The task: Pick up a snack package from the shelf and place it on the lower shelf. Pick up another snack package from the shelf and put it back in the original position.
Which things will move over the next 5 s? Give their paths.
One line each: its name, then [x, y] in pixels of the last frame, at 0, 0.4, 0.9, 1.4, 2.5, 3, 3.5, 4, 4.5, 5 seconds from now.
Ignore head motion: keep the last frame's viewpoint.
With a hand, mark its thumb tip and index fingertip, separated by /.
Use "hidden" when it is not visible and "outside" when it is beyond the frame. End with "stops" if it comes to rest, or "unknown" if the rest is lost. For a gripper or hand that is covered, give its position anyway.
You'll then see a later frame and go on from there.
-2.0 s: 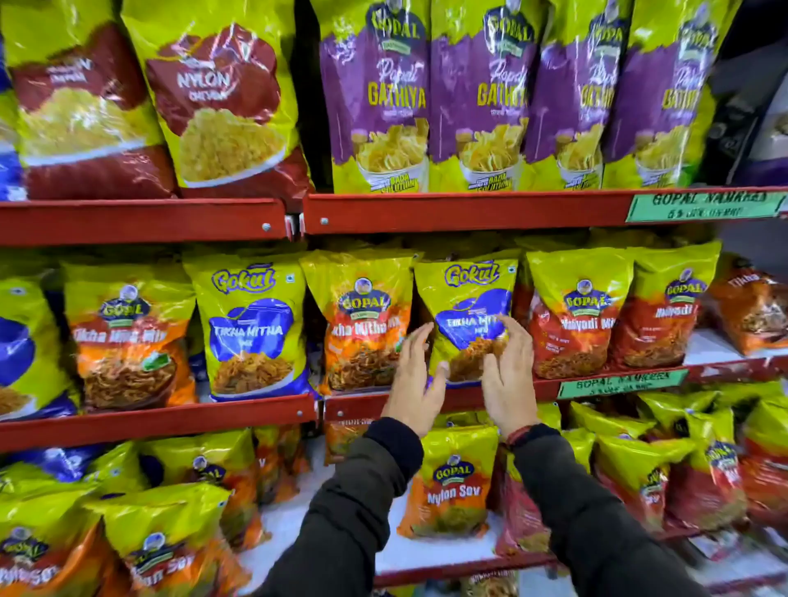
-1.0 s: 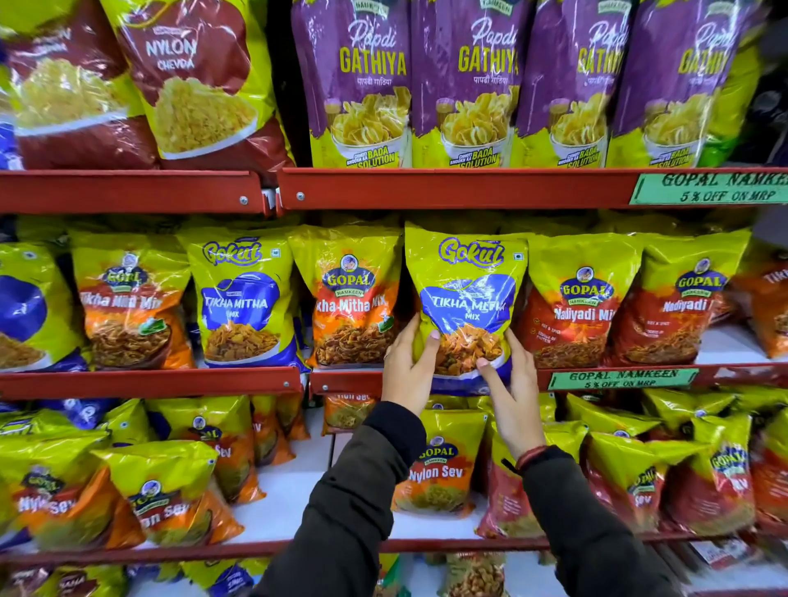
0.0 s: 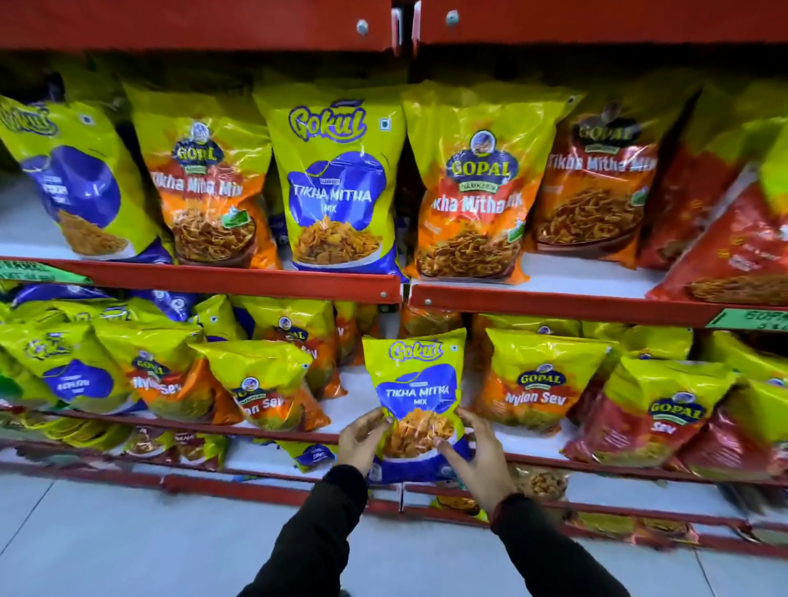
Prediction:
yellow and orange Gopal Tikha Mitha Mix packet: [204, 179] [204, 179] [204, 179] [204, 179] [196, 169] [221, 208] [408, 287] [485, 336] [509, 343] [546, 322]
left hand: [389, 433]/[385, 421] [386, 390]/[381, 391] [365, 338]/[374, 321] [286, 229]/[289, 206] [146, 198]/[144, 183] [118, 189]/[173, 198] [323, 268]/[343, 283] [411, 310]/[416, 311] [452, 326]/[449, 319] [493, 300]/[490, 301]
right hand: [437, 444]/[451, 415] [417, 402]/[433, 389] [416, 337]/[414, 320] [343, 225]/[352, 196] [207, 187]/[246, 176] [252, 225]/[285, 203] [490, 289]/[479, 283] [595, 344]/[589, 344] [642, 354]/[622, 345] [684, 336]/[671, 334]

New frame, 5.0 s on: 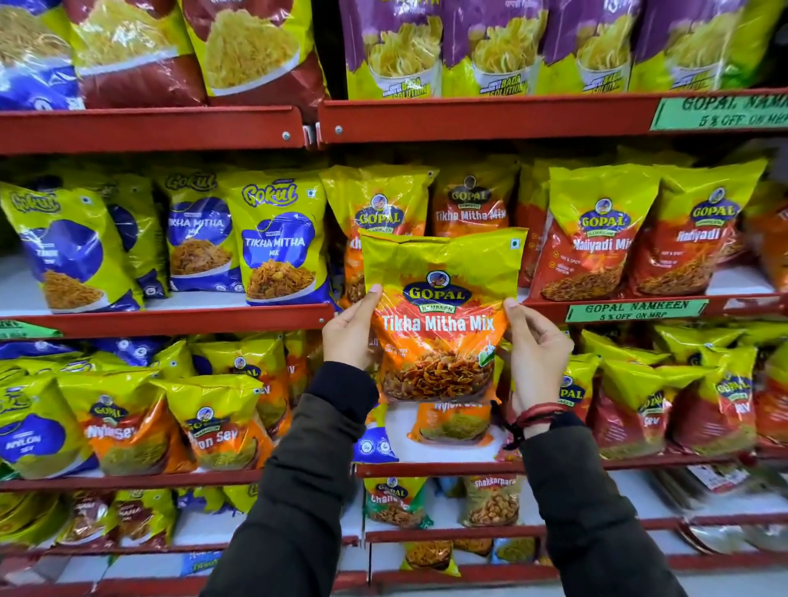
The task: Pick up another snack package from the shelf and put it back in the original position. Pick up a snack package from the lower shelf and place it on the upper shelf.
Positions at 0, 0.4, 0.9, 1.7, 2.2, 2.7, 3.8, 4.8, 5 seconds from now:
yellow and blue Gokul Tikha Mitha Mix packet: [373, 437] [373, 437] [373, 437] [373, 437] [368, 432] [368, 437] [194, 243] [202, 246] [201, 246]
yellow and orange Gopal Tikha Mitha Mix packet: [440, 318] [488, 246] [484, 245] [488, 255] stops
left hand: [384, 290]/[388, 297] [440, 216]/[441, 230] [438, 213]/[435, 218] [430, 314]/[430, 284] [334, 410]/[318, 400] [327, 409]/[337, 415] [97, 250]/[115, 253] [119, 200]/[129, 206] [122, 201]/[132, 207]
right hand: [507, 301]/[501, 302] [552, 220]/[545, 227] [538, 219]/[526, 228] [462, 314]/[464, 289] [378, 402]/[383, 399] [366, 407]/[372, 403] [181, 261]/[204, 237] [223, 191]/[227, 191] [229, 193]/[237, 191]

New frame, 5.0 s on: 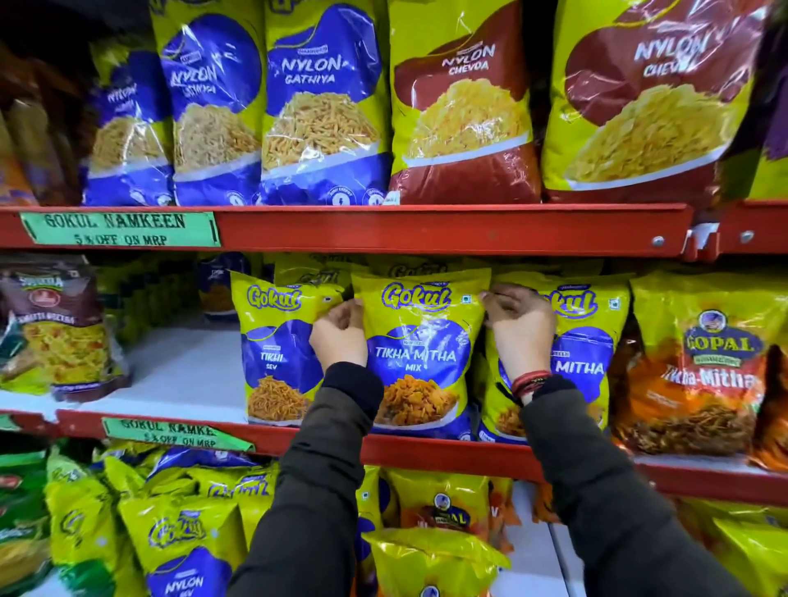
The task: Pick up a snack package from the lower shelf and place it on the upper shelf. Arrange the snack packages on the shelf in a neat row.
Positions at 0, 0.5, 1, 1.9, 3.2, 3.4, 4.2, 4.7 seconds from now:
yellow and orange Gopal Tikha Mitha Mix packet: [776, 400] [776, 400] [776, 400] outside outside outside stops
yellow and orange Gopal Tikha Mitha Mix packet: [699, 366] [699, 366] [699, 366] [699, 366] [699, 366] [699, 366] [704, 367] [682, 373]
left hand: [356, 300]/[358, 305] [411, 361]/[402, 318] [495, 348]/[478, 300] outside/[783, 345] outside outside [665, 291]/[603, 298] [631, 289]/[607, 288]
right hand: [483, 296]/[488, 293] [437, 345]/[450, 303] [531, 338]/[552, 292] outside outside outside outside/[770, 285] [756, 289]/[742, 293]

